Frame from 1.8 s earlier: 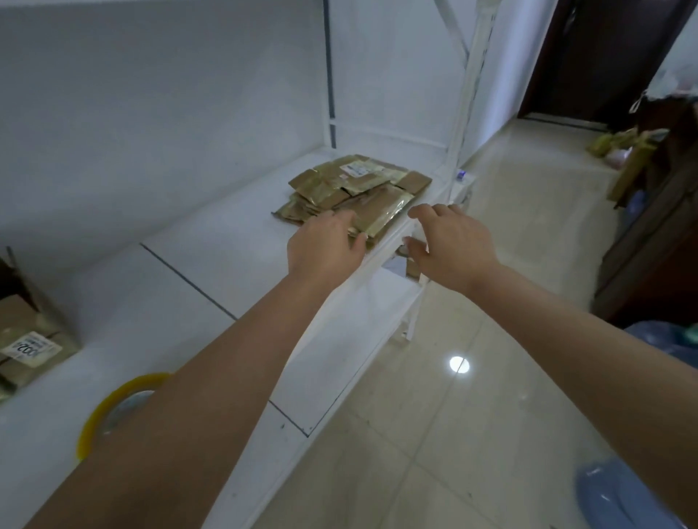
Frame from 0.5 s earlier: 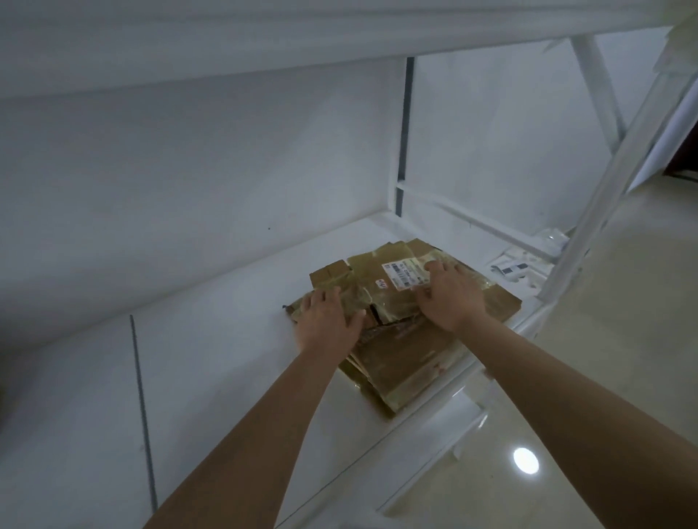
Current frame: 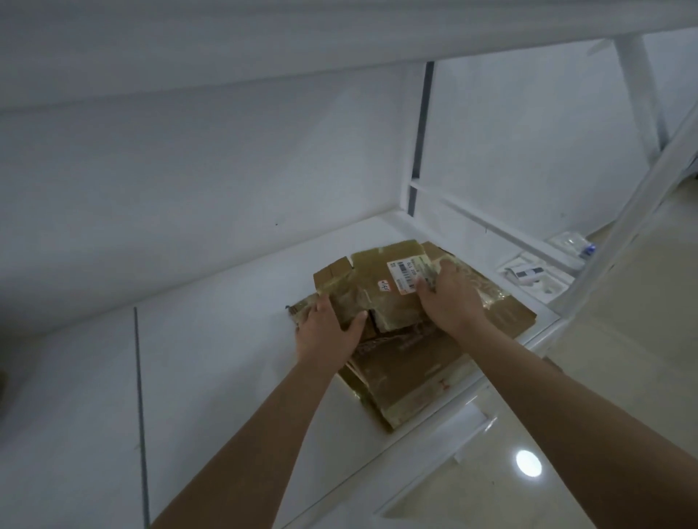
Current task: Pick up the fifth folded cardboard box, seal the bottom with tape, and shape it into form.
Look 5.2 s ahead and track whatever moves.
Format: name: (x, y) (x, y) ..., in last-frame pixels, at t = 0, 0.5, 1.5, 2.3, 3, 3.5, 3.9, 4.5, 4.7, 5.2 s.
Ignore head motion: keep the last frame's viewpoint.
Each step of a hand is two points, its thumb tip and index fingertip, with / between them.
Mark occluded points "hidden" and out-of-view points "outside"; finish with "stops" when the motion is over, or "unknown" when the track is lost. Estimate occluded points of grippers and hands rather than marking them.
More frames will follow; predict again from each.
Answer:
small cardboard box with white label: (380, 287) (356, 280) outside outside outside outside outside outside outside hidden
left hand: (366, 308)/(330, 294) (328, 279)/(302, 253) outside unknown
right hand: (417, 275)/(440, 269) (409, 272)/(435, 269) outside outside outside outside outside unknown

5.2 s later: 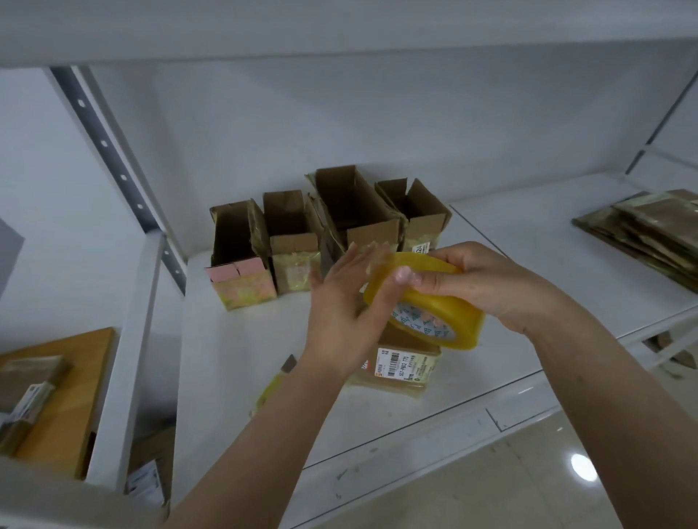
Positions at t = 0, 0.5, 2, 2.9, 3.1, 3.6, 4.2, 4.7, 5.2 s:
small cardboard box with white label: (399, 362) (399, 362) (403, 356) (399, 359) (402, 358) (409, 367) (419, 351) (427, 353) (413, 340)
yellow tape roll: (425, 302) (410, 289) (428, 302) (422, 306) (425, 305) (416, 297) (518, 368) (494, 379) (484, 380)
left hand: (397, 263)/(397, 246) (342, 266)/(367, 261) (352, 314)/(371, 327) (350, 345)/(359, 327) (340, 337)/(354, 329) (419, 351)/(391, 286) (409, 356)/(391, 288) (438, 355)/(444, 303) (422, 349)/(455, 316)
right hand: (406, 278)/(394, 282) (405, 270)/(402, 275) (373, 240)/(407, 271) (366, 243)/(394, 269) (368, 244)/(397, 269) (400, 252)/(391, 260) (466, 318)/(491, 336) (448, 324)/(474, 351) (447, 325)/(468, 350)

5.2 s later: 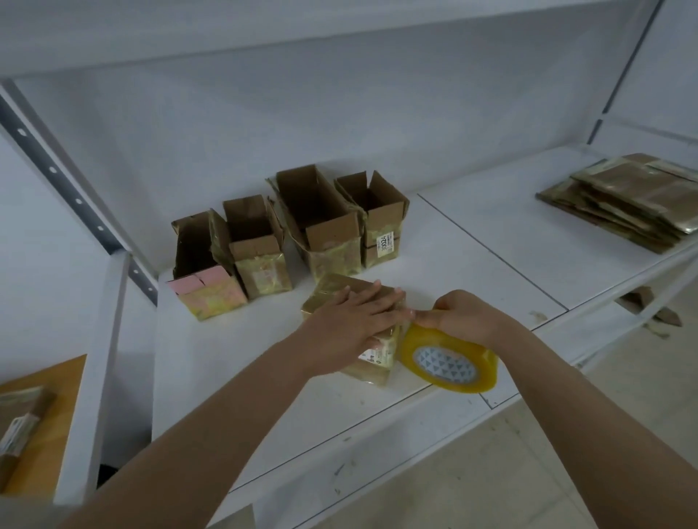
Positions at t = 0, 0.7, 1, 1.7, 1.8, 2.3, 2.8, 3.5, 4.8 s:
small cardboard box with white label: (354, 327) (335, 339) (335, 339) (335, 339) (335, 339) (342, 331) (348, 333) (341, 318) (336, 344)
yellow tape roll: (447, 359) (439, 362) (431, 360) (428, 361) (428, 361) (435, 352) (466, 359) (462, 368) (437, 354)
yellow utility knife: (235, 389) (235, 389) (249, 386) (254, 379) (232, 353) (381, 271) (394, 289) (410, 310) (340, 286)
left hand: (382, 336)/(410, 300) (348, 339)/(321, 286) (248, 392)/(228, 371) (237, 391)/(242, 395) (226, 364)/(224, 369) (381, 267)/(385, 297) (390, 286)/(386, 314) (392, 303)/(387, 305) (373, 267)/(358, 289)
right hand: (405, 310)/(430, 332) (398, 318)/(393, 322) (388, 318)/(383, 318) (389, 316)/(384, 317) (390, 315)/(383, 316) (407, 323)/(401, 311) (425, 312)/(418, 317) (430, 311)/(422, 316) (414, 287)/(398, 289)

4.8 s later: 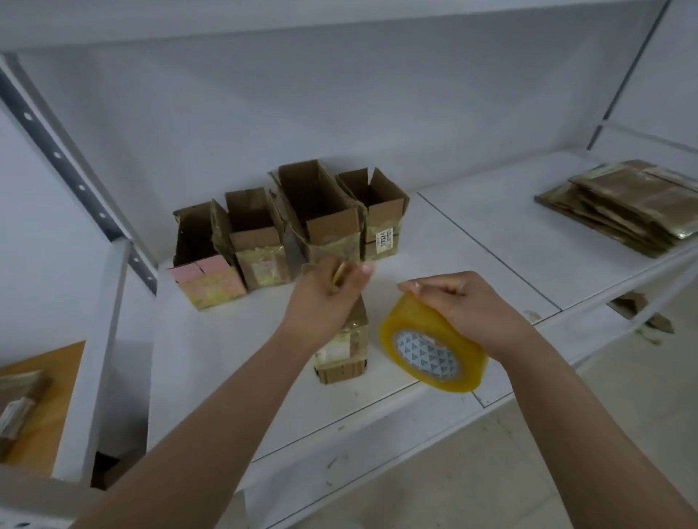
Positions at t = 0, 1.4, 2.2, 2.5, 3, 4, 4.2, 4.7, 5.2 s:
small cardboard box with white label: (341, 338) (341, 338) (329, 316) (332, 316) (317, 328) (326, 330) (329, 327) (336, 317) (337, 322)
yellow tape roll: (432, 346) (457, 343) (425, 348) (428, 347) (414, 360) (453, 361) (452, 364) stops
yellow utility knife: (339, 274) (244, 328) (289, 348) (306, 351) (340, 265) (352, 289) (368, 313) (385, 332) (351, 288)
left hand: (372, 259)/(356, 281) (269, 313)/(263, 345) (301, 332)/(316, 359) (314, 340)/(321, 369) (342, 260)/(346, 301) (356, 292)/(348, 319) (370, 309)/(355, 345) (384, 322)/(362, 334) (347, 292)/(335, 322)
right hand: (411, 280)/(396, 282) (401, 301)/(416, 298) (365, 317)/(391, 312) (370, 316)/(396, 311) (357, 323)/(385, 328) (396, 326)/(396, 329) (397, 325)/(397, 330) (400, 324)/(401, 336) (403, 323)/(409, 324)

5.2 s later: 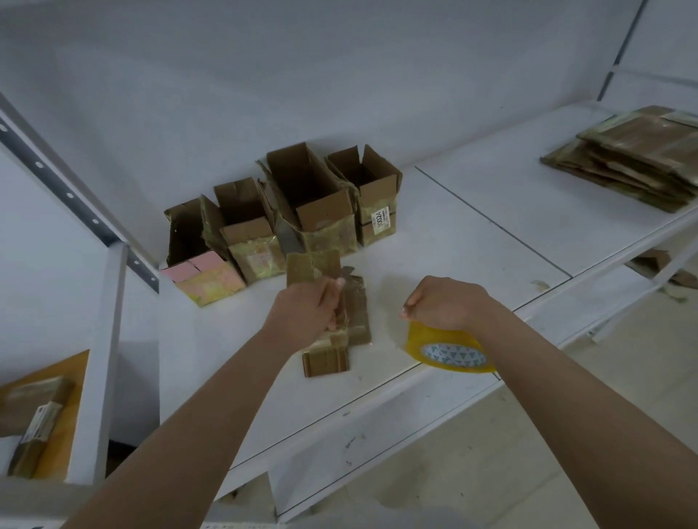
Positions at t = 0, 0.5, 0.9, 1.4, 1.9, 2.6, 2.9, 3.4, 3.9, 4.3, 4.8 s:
small cardboard box with white label: (325, 312) (316, 300) (336, 316) (346, 327) (333, 319) (315, 320) (315, 320) (315, 320) (315, 320) (315, 311) (321, 307)
yellow tape roll: (452, 347) (453, 345) (454, 342) (458, 340) (455, 341) (427, 334) (435, 322) (443, 349) (432, 347) (417, 353) (420, 352)
yellow utility knife: (344, 274) (340, 295) (329, 283) (363, 266) (339, 298) (351, 254) (312, 257) (220, 299) (220, 308) (258, 335) (248, 298)
left hand: (340, 278)/(330, 310) (346, 320)/(324, 294) (336, 306)/(330, 257) (381, 278)/(353, 266) (336, 321)/(355, 275) (397, 265)/(377, 277) (350, 260)/(335, 276) (252, 291)/(238, 320) (248, 300)/(238, 327) (283, 327)/(286, 349) (280, 288)/(264, 312)
right hand: (402, 305)/(409, 305) (408, 299)/(418, 296) (415, 294)/(422, 294) (425, 290)/(427, 294) (420, 294)/(421, 300) (390, 283)/(398, 257) (433, 280)/(416, 263) (387, 300)/(408, 298) (371, 297)/(399, 296) (353, 314)/(388, 307) (354, 317)/(386, 309)

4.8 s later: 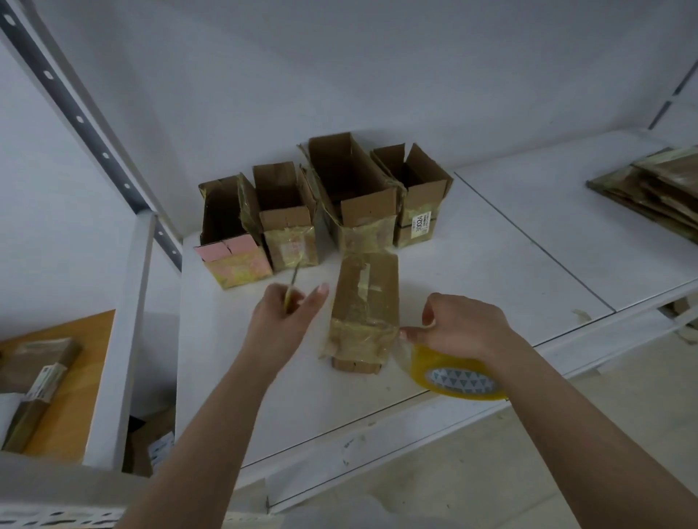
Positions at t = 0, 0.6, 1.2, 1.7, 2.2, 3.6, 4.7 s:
small cardboard box with white label: (364, 311) (359, 328) (363, 329) (367, 312) (369, 326) (364, 321) (364, 321)
yellow tape roll: (460, 372) (461, 376) (484, 388) (481, 400) (476, 418) (486, 366) (485, 354)
yellow utility knife: (290, 291) (385, 268) (399, 328) (419, 351) (401, 334) (403, 293) (442, 274)
left hand: (325, 285)/(304, 307) (385, 267)/(383, 299) (397, 320)/(380, 345) (412, 342)/(391, 351) (397, 329)/(382, 358) (473, 302)/(432, 294) (462, 278)/(457, 281)
right hand: (395, 325)/(426, 320) (405, 333)/(411, 327) (422, 350)/(423, 353) (435, 346)/(441, 362) (437, 356)/(435, 365) (467, 294)/(447, 295) (466, 299)/(452, 276)

